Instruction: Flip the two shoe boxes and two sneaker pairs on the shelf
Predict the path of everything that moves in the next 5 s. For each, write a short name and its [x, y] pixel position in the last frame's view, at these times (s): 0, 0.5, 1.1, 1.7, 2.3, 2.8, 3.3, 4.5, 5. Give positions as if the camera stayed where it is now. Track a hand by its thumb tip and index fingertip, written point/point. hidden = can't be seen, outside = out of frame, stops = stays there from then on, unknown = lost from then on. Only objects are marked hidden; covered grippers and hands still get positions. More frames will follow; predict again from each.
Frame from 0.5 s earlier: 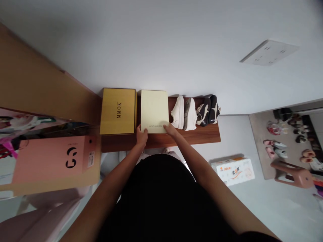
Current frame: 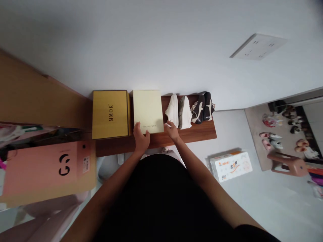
left hand: [146, 131]/[140, 123] [176, 128]/[167, 120] [177, 126]/[177, 121] [178, 118]/[178, 118] [180, 119]/[179, 116] [199, 124]/[196, 121] [204, 121]/[202, 119] [169, 144]/[168, 142] [109, 133]/[111, 134]
right hand: [165, 124]/[167, 122] [184, 127]/[187, 125] [183, 125]/[184, 123] [181, 121]/[180, 120] [192, 120]/[192, 118] [206, 119]/[208, 118] [209, 121]/[210, 119] [191, 141]/[189, 138] [157, 127]/[156, 130]

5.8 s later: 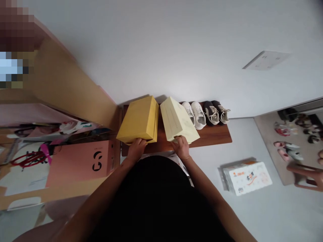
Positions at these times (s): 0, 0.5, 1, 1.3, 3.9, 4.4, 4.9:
cream shoe box: [178, 121] [173, 116] stops
right hand: [173, 141]/[173, 140] [167, 140]/[164, 139] [170, 142]/[166, 139] [171, 145]/[167, 142] [228, 118]/[224, 116] [225, 132]/[224, 130] [175, 132]/[174, 131]

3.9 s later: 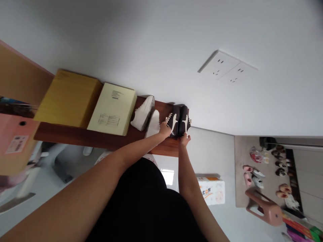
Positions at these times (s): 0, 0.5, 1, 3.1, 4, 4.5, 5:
yellow MMOK shoe box: [68, 99] [68, 99] [68, 99] [61, 100] [41, 99] [46, 100] [40, 97]
right hand: [185, 131]/[185, 129] [171, 147]/[173, 145] [89, 132]/[95, 130] [78, 112]/[88, 116] unknown

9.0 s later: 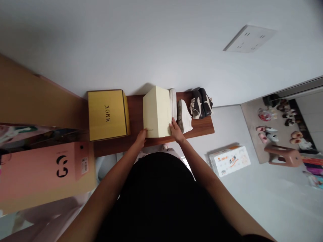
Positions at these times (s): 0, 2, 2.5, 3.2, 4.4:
cream shoe box: [157, 112] [145, 110] stops
white sneaker: [185, 116] [185, 116] [183, 117] [185, 111] [179, 104]
left hand: [147, 129]/[148, 129] [139, 130]/[133, 123] [173, 122]/[166, 113] [179, 121]/[176, 115] [174, 117]/[172, 115]
right hand: [169, 123]/[171, 117] [159, 122]/[162, 118] [186, 132]/[191, 125] [186, 128]/[187, 126] [180, 118]/[179, 116]

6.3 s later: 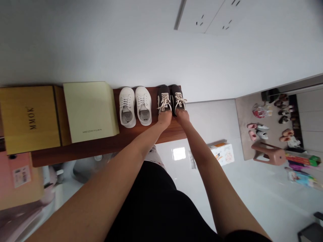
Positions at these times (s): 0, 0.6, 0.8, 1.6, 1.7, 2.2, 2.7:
yellow MMOK shoe box: [31, 118] [31, 118] [31, 118] outside outside [37, 123] [44, 119]
cream shoe box: [90, 112] [90, 112] [90, 112] [79, 122] [81, 126] [94, 118] [98, 115]
left hand: [168, 117]/[169, 115] [144, 136]/[144, 138] [106, 154]/[104, 161] unknown
right hand: [176, 116]/[175, 114] [165, 132]/[165, 128] [147, 153]/[147, 148] [86, 142]/[101, 136] [78, 148]/[93, 142] [90, 149]/[90, 148] [97, 147]/[96, 144]

